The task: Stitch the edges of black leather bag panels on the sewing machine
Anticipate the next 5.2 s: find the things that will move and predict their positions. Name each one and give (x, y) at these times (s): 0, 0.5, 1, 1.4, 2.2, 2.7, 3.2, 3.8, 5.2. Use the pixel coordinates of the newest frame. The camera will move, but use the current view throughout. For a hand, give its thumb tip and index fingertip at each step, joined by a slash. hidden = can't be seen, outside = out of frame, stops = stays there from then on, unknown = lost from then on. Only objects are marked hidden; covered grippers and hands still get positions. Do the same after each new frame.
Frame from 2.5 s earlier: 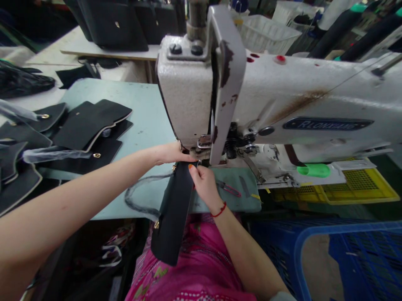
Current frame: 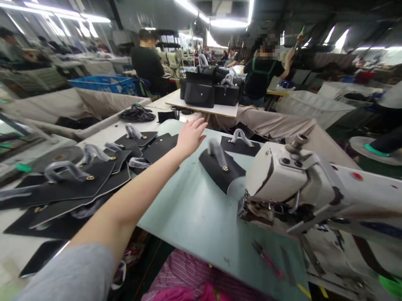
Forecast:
black leather bag panel with wrapped handle: (160, 147) (164, 148) (179, 189) (190, 230) (195, 246) (211, 204) (216, 198) (218, 198) (212, 189)
left hand: (204, 137)/(208, 126) (164, 155)/(161, 158) (162, 228)/(162, 214) (178, 286)/(178, 261) (191, 290)/(207, 288) (219, 226)/(214, 220) (231, 197)/(228, 194) (232, 203)/(229, 206) (230, 202)/(227, 200)

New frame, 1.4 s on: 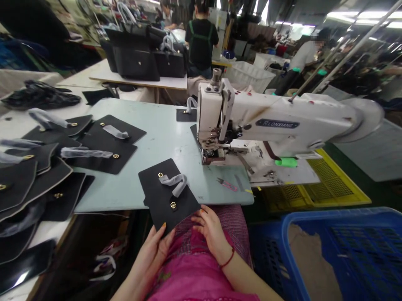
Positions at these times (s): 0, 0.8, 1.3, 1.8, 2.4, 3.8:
black leather bag panel with wrapped handle: (168, 194) (174, 197) (180, 165) (184, 162) (186, 161) (179, 156)
left hand: (167, 227)/(162, 214) (174, 212)/(187, 209) (186, 170)/(183, 170) (193, 150)/(191, 151) (195, 154)/(194, 159) (193, 154)/(191, 155)
right hand: (200, 211)/(198, 207) (183, 233)/(180, 239) (198, 181)/(195, 194) (204, 157)/(199, 168) (203, 157)/(199, 170) (199, 155)/(191, 166)

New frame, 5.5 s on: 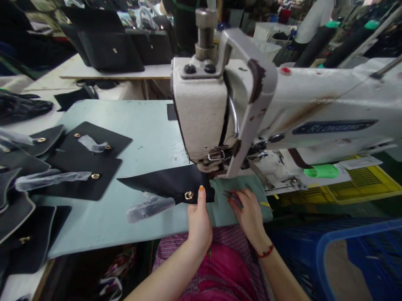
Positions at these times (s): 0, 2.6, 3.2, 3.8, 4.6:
black leather bag panel with wrapped handle: (171, 184) (174, 186) (166, 197) (168, 191) (168, 190)
right hand: (232, 197)/(231, 192) (208, 183)/(212, 196) (206, 187)/(213, 201) (204, 178)/(212, 192) (209, 193)/(202, 205)

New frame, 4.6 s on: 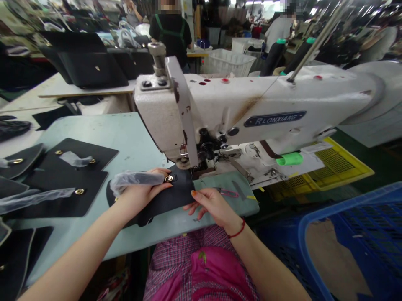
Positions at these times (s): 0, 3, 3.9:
black leather bag panel with wrapped handle: (154, 193) (162, 177) (149, 184)
left hand: (170, 183)/(169, 177) (170, 190)/(164, 192) (186, 177)/(180, 190)
right hand: (192, 191)/(188, 204) (188, 170)/(186, 189) (195, 182)/(193, 196)

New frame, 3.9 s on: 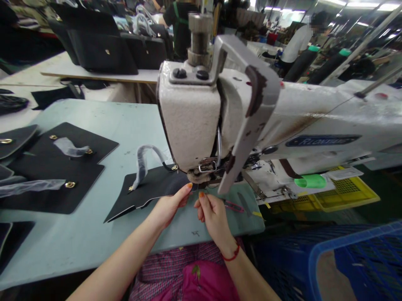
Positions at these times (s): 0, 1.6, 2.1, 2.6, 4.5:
black leather bag panel with wrapped handle: (150, 190) (155, 217) (157, 223) (161, 239) (186, 240)
left hand: (191, 186)/(183, 199) (189, 178)/(194, 186) (173, 173)/(173, 172) (185, 170)/(184, 159) (182, 210)/(173, 197)
right hand: (201, 193)/(196, 208) (203, 209)/(199, 225) (187, 187)/(176, 187) (187, 186)/(189, 203) (198, 222)/(197, 229)

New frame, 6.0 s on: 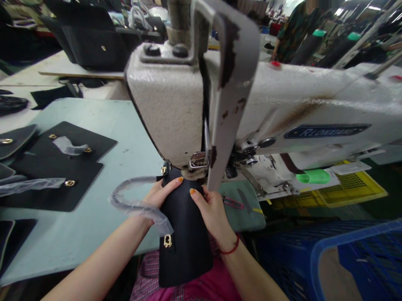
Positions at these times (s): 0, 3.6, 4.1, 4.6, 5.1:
black leather bag panel with wrapped handle: (183, 224) hidden hidden (171, 199) (173, 200)
right hand: (191, 191)/(191, 200) (191, 201)/(185, 213) (192, 203)/(186, 211) (192, 183)/(190, 197) (189, 184)/(189, 197)

